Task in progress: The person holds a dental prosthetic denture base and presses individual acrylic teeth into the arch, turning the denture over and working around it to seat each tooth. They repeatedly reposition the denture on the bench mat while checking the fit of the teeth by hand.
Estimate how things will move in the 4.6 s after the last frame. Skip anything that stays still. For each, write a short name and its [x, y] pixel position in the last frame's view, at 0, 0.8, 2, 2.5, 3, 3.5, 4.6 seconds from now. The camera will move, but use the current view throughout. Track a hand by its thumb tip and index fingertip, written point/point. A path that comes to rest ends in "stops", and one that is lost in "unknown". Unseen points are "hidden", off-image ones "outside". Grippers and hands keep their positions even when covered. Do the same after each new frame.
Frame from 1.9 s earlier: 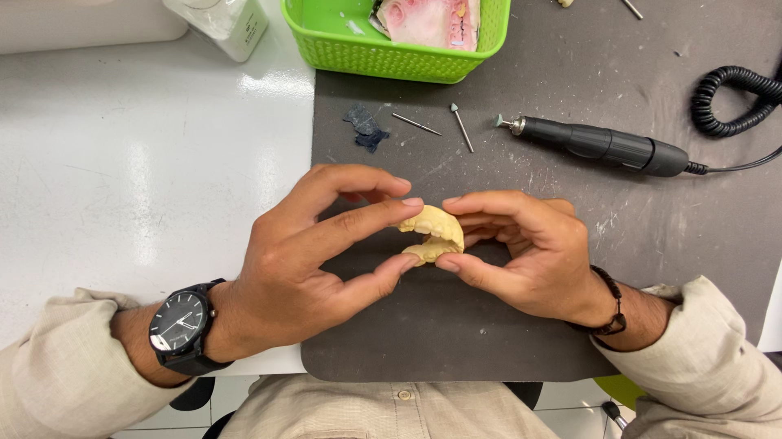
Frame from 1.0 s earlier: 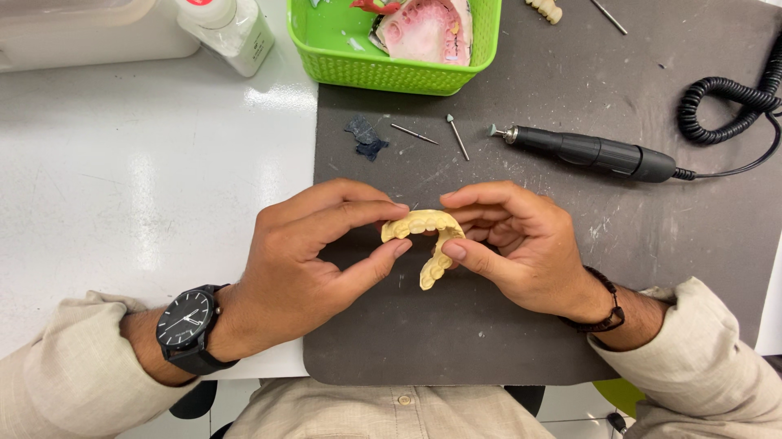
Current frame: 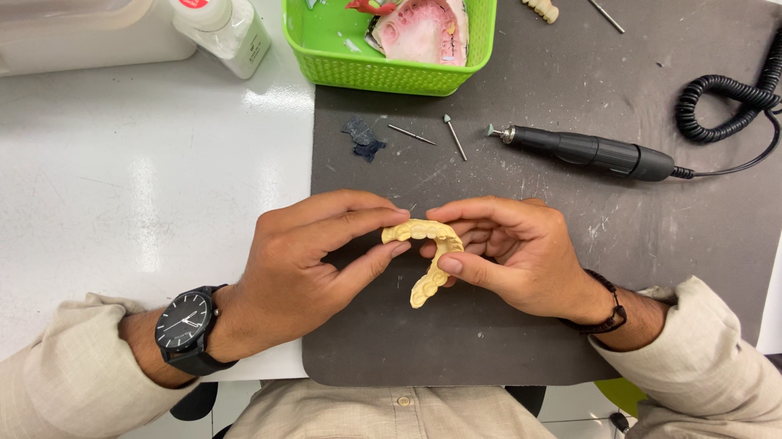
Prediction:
yellow dental arch model: [440, 240] [425, 231] [440, 242] [447, 272] [430, 256] [430, 271] [426, 262]
left hand: [398, 250]/[402, 215] [388, 248]/[399, 222] [414, 298]/[429, 253] [403, 303]/[431, 265] [404, 274]/[406, 236] [407, 289]/[416, 249] [401, 276]/[411, 251]
right hand: [449, 261]/[433, 216] [447, 250]/[440, 208] [437, 285]/[441, 183] [435, 299]/[454, 224] [443, 281]/[457, 238] [435, 297]/[436, 255] [433, 283]/[447, 239]

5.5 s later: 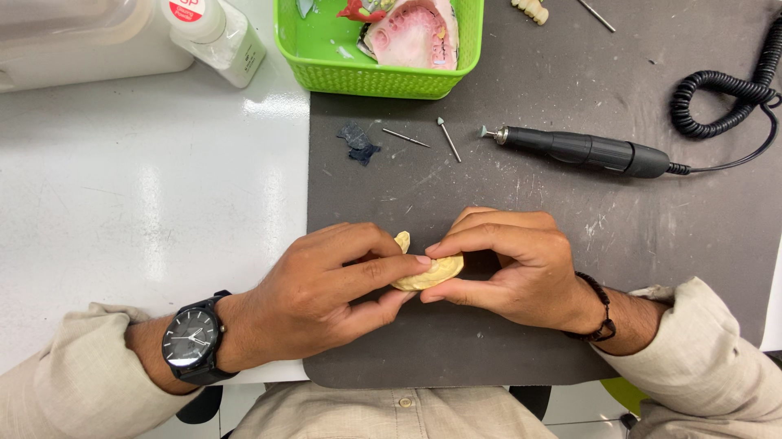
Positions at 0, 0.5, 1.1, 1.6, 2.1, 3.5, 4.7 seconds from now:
yellow dental arch model: [428, 273] [425, 273] [416, 245] [418, 232] [429, 220] [417, 255] [407, 248]
left hand: [400, 298]/[423, 265] [401, 293]/[417, 264] [390, 268]/[411, 240] [392, 258]/[410, 226] [400, 244]/[414, 200] [402, 270]/[404, 235] [399, 286]/[403, 267]
right hand: [428, 297]/[433, 250] [429, 296]/[437, 245] [436, 265]/[445, 231] [442, 252]/[454, 221] [450, 228]/[461, 197] [436, 272]/[427, 243] [430, 277]/[424, 253]

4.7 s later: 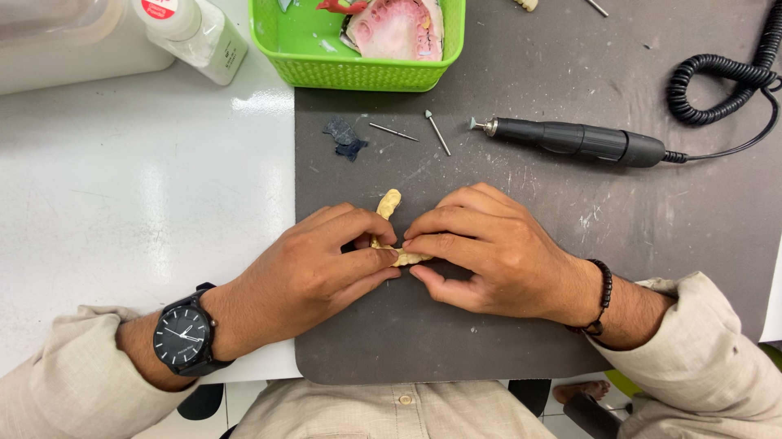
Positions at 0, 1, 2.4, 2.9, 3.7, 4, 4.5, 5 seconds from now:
yellow dental arch model: [396, 244] [389, 244] [387, 232] [387, 230] [390, 230] [390, 230] [390, 229] [401, 239]
left hand: [389, 283]/[392, 263] [387, 280]/[391, 261] [392, 277]/[390, 255] [382, 283]/[398, 258] [377, 279]/[391, 253] [380, 277]/[394, 250] [379, 277]/[393, 251] [393, 269]/[388, 246]
right hand: [420, 273]/[412, 249] [418, 273]/[412, 249] [405, 266]/[406, 251] [415, 270]/[415, 250] [418, 268]/[416, 248] [415, 268]/[416, 248] [416, 268]/[415, 249] [425, 260]/[414, 226]

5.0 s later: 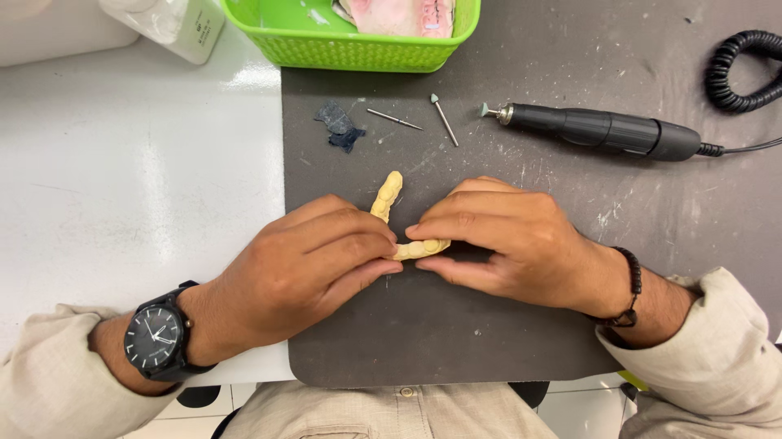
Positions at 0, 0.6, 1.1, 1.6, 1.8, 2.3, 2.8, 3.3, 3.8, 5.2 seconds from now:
yellow dental arch model: [402, 241] [403, 246] [404, 236] [406, 236] [416, 232] [444, 209] [429, 215] [432, 208] [433, 209] [440, 221]
left hand: [393, 276]/[387, 251] [386, 273]/[394, 243] [389, 273]/[393, 230] [389, 271]/[396, 232] [398, 269]/[413, 233] [432, 233]/[453, 200] [422, 239]/[421, 209] [420, 231]/[416, 208] [426, 235]/[427, 215] [438, 245]/[442, 218]
right hand: [428, 263]/[417, 228] [419, 264]/[416, 218] [434, 253]/[421, 211] [438, 248]/[427, 208] [450, 247]/[435, 207] [464, 222]/[459, 185] [453, 229]/[451, 190] [453, 215]/[445, 177] [459, 221]/[446, 186] [455, 234]/[451, 186]

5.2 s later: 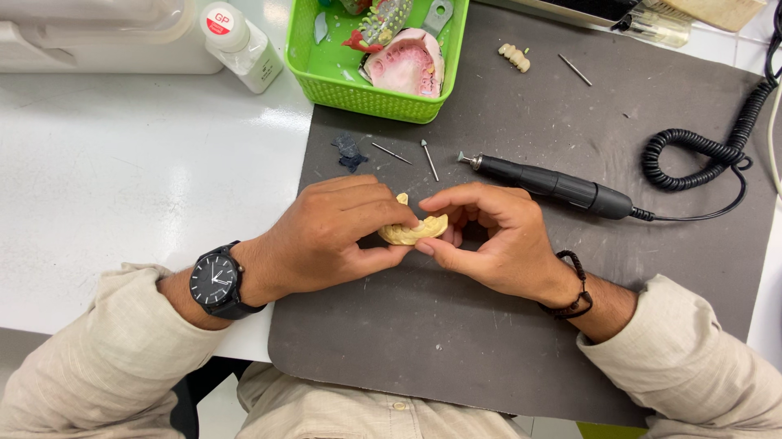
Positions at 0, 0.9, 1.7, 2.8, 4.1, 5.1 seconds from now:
yellow dental arch model: [412, 229] [396, 244] stops
left hand: [406, 247]/[409, 220] [376, 267]/[377, 245] [381, 270]/[380, 248] [382, 271]/[369, 250] stops
right hand: [425, 247]/[425, 206] [411, 264]/[410, 240] [401, 265]/[399, 243] [406, 264]/[405, 239] [403, 256]/[403, 245] [410, 262]/[406, 241]

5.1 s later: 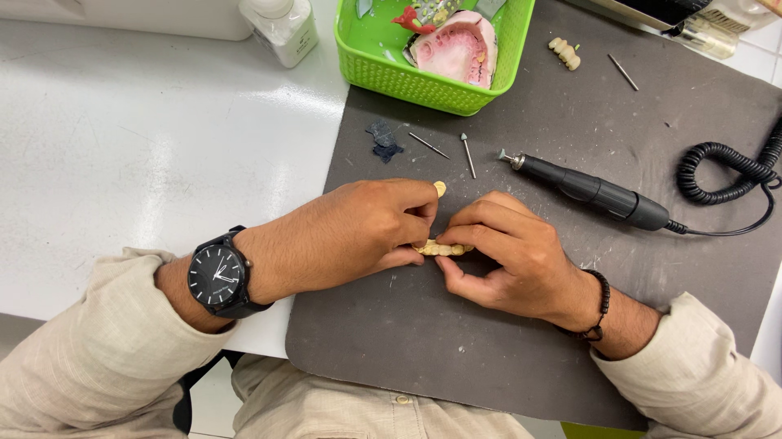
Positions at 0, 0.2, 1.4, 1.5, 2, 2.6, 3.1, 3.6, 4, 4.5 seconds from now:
small acrylic tooth: [452, 250] [450, 249] hidden hidden [474, 237] [473, 231] [461, 225] [467, 225] [448, 247] [445, 248]
right hand: [442, 261]/[444, 240] [442, 258]/[445, 241] [445, 258]/[449, 242] [441, 257]/[448, 244] [478, 259]/[469, 227] [477, 239]/[480, 222] [469, 237]/[468, 216] [468, 238]/[467, 218] [445, 262]/[458, 242] [443, 266]/[445, 242]

